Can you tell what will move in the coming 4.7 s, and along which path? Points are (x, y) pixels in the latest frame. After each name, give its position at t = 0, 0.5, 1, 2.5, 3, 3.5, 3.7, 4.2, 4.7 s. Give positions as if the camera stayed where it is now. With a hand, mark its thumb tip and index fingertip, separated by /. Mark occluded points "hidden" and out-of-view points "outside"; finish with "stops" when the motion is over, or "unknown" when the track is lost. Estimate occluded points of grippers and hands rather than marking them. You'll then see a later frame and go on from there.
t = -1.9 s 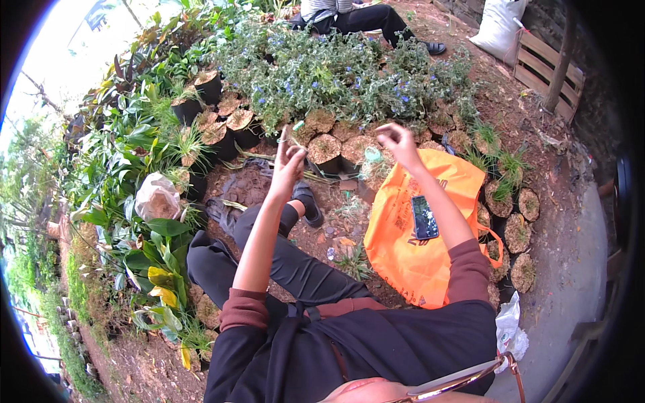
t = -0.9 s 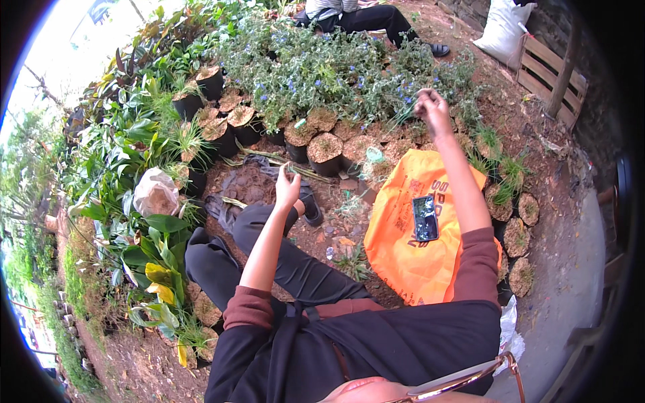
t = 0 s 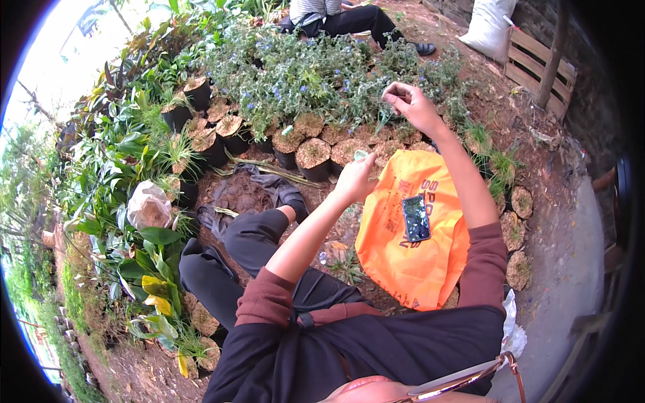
length of thin green string: (384, 117) (381, 121) (371, 129) (189, 157) (202, 196) (212, 198) (213, 199) (208, 199) (213, 195)
left hand: (378, 181)/(379, 159) (370, 180)/(358, 159) (358, 187)/(359, 170) (190, 171)/(189, 168) (207, 201)/(206, 200) (213, 202)/(212, 201) (212, 202)/(211, 201) (204, 203)/(205, 201) (212, 202)/(214, 199)
right hand: (385, 97)/(386, 100) (381, 109)/(382, 112) (374, 118)/(377, 121) (192, 141)/(190, 135) (217, 196)/(215, 193) (215, 198)/(214, 195) (216, 199)/(217, 196) (223, 179)/(224, 177) (215, 195)/(215, 192)

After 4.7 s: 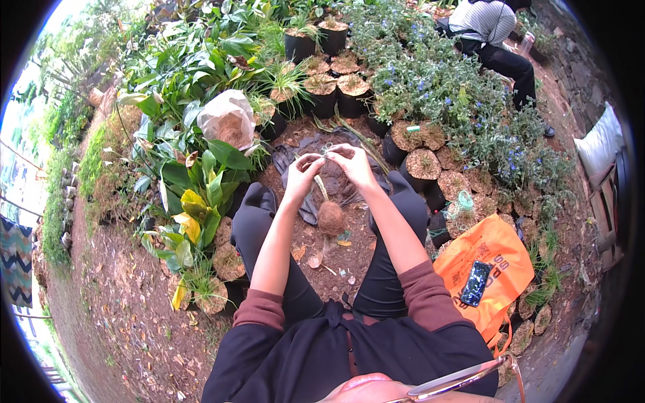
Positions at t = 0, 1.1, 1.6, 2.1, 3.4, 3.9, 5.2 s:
length of thin green string: (326, 153) (328, 152) (328, 156) (322, 157) (325, 162) (326, 159) (306, 162)
left hand: (321, 161)/(323, 157) (313, 154)/(311, 150) (324, 159)/(323, 153) (314, 157)/(317, 152) (320, 160)/(318, 157) (318, 158)/(320, 154) (297, 151)/(304, 148)
right hand: (329, 155)/(329, 151) (342, 150)/(345, 148) (332, 160)/(334, 156) (343, 147)/(345, 145) (333, 161)/(334, 158) (330, 158)/(330, 155) (371, 135)/(375, 131)

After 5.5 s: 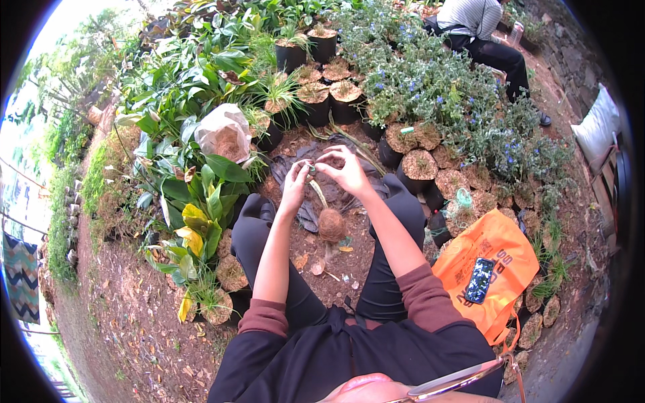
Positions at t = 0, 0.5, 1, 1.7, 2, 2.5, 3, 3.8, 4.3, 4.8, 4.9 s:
left hand: (306, 165)/(311, 161) (303, 163)/(309, 160) (313, 169)/(313, 163) (315, 170)/(314, 166) (318, 171)/(316, 168) (307, 167)/(307, 162) (318, 174)/(315, 170) stops

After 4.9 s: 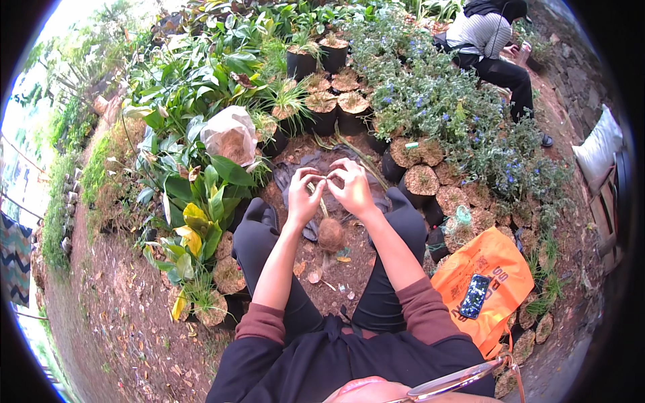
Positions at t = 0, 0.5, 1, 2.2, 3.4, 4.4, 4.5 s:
length of thin green string: (326, 178) (303, 174) (324, 178) (320, 180) (324, 180) stops
left hand: (324, 183)/(321, 180) (307, 175)/(304, 173) (320, 183)/(317, 179) (313, 179)/(312, 174) (318, 183)/(318, 177) (323, 190)/(322, 187) (324, 190)/(322, 187)
right hand: (329, 183)/(333, 179) (342, 173)/(347, 171) (328, 181)/(331, 177) (331, 179)/(333, 177) (333, 173)/(331, 172) (329, 185)/(330, 179) (330, 182)/(331, 178)

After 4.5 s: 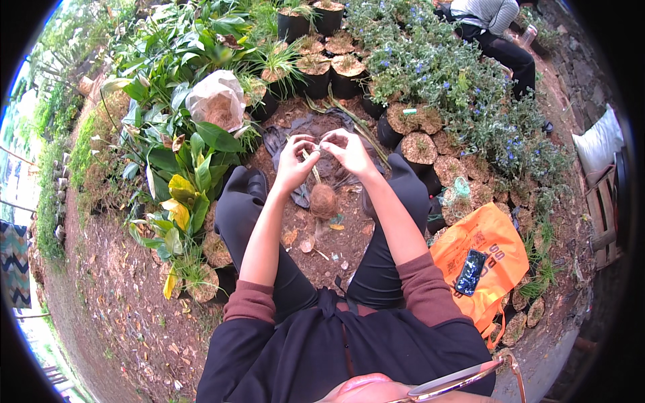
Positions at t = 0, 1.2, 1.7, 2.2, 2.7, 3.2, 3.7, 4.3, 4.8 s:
length of thin green string: (319, 147) (324, 142) (333, 143) (328, 146) (320, 142) (318, 140) (317, 144) (322, 140) (321, 139)
left hand: (317, 154)/(314, 151) (318, 145)/(314, 142) (310, 141)/(309, 136) (325, 153)/(322, 147) (318, 145)/(311, 134) (311, 144)/(305, 136) (316, 146)/(312, 140) (309, 141)/(309, 136) (316, 144)/(312, 138)
right hand: (324, 146)/(324, 141) (331, 137)/(327, 137) (342, 132)/(337, 131) (333, 140)/(328, 139) (329, 142)/(327, 137) (329, 141)/(330, 136) (320, 147)/(322, 141) (329, 138)/(326, 135) (327, 134)/(327, 132)

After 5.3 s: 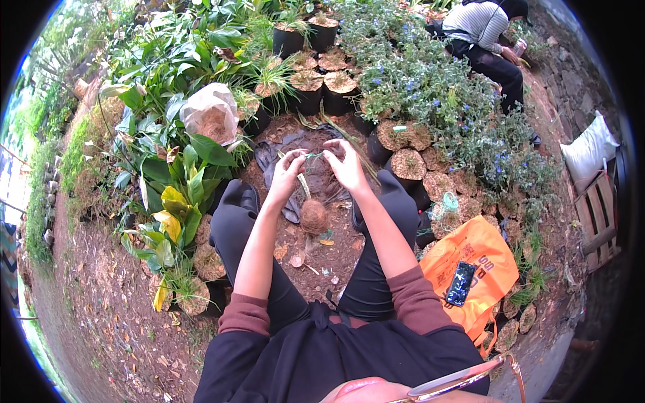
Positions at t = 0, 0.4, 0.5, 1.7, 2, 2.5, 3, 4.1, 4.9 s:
left hand: (302, 157)/(307, 152) (305, 157)/(308, 152) (307, 159)/(309, 153) (301, 163)/(299, 157) (304, 165)/(303, 158) (309, 163)/(305, 156) (308, 158)/(311, 154) (295, 153)/(292, 147) (308, 157)/(308, 154)
right hand: (324, 154)/(325, 149) (317, 158)/(318, 153) (317, 158)/(317, 153) (334, 151)/(337, 143) (315, 166)/(317, 161) (316, 158)/(318, 153) (323, 157)/(318, 155) (335, 147)/(329, 147) (319, 155)/(318, 152)

